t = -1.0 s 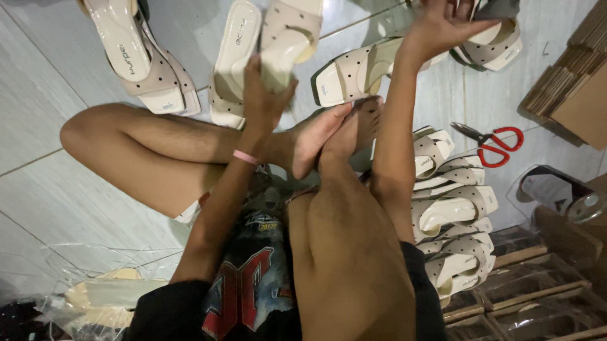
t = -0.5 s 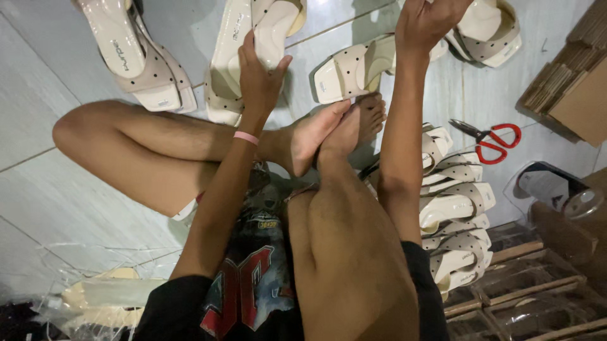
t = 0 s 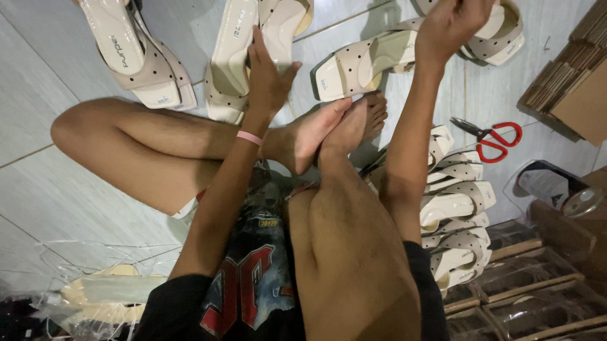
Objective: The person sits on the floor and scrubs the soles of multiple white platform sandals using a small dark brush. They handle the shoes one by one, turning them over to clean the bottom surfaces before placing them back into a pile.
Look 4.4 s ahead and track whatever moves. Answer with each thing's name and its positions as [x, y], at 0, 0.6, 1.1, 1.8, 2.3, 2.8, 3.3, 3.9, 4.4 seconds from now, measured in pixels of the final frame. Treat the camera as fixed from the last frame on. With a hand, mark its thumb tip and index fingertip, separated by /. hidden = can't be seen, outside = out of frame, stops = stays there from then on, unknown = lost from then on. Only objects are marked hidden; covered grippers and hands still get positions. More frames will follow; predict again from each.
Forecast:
small dark brush: hidden [294, 20] [298, 22] [301, 25] [286, 40] [289, 36] [284, 39] [286, 39] [288, 49]
left hand: [299, 65]/[252, 27] [301, 84]/[265, 38] [301, 82]/[265, 38] [298, 83]/[262, 39] [296, 82]/[263, 38] stops
right hand: outside/[449, 4] [292, 41]/[292, 33] [309, 40]/[302, 33] [305, 54]/[300, 46] [300, 60]/[294, 50] [304, 62]/[298, 54] [296, 68]/[294, 61] [298, 61]/[295, 51] [301, 68]/[296, 58]

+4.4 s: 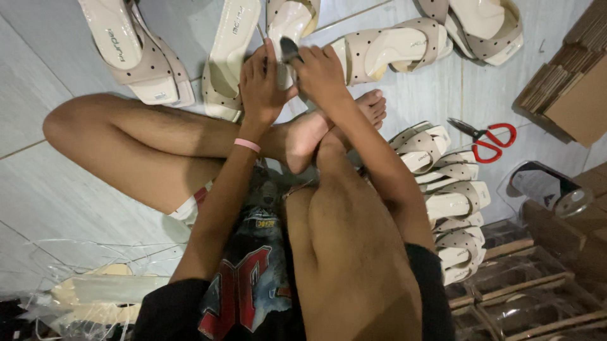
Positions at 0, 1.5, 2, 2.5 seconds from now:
white polka-dot sandal: [287, 35] [274, 11] stops
white polka-dot sandal: [229, 55] [229, 55] [221, 45] [282, 61]
left hand: [295, 86]/[268, 39] [252, 92]/[205, 59] [249, 91]/[204, 60] [297, 111]/[262, 77]

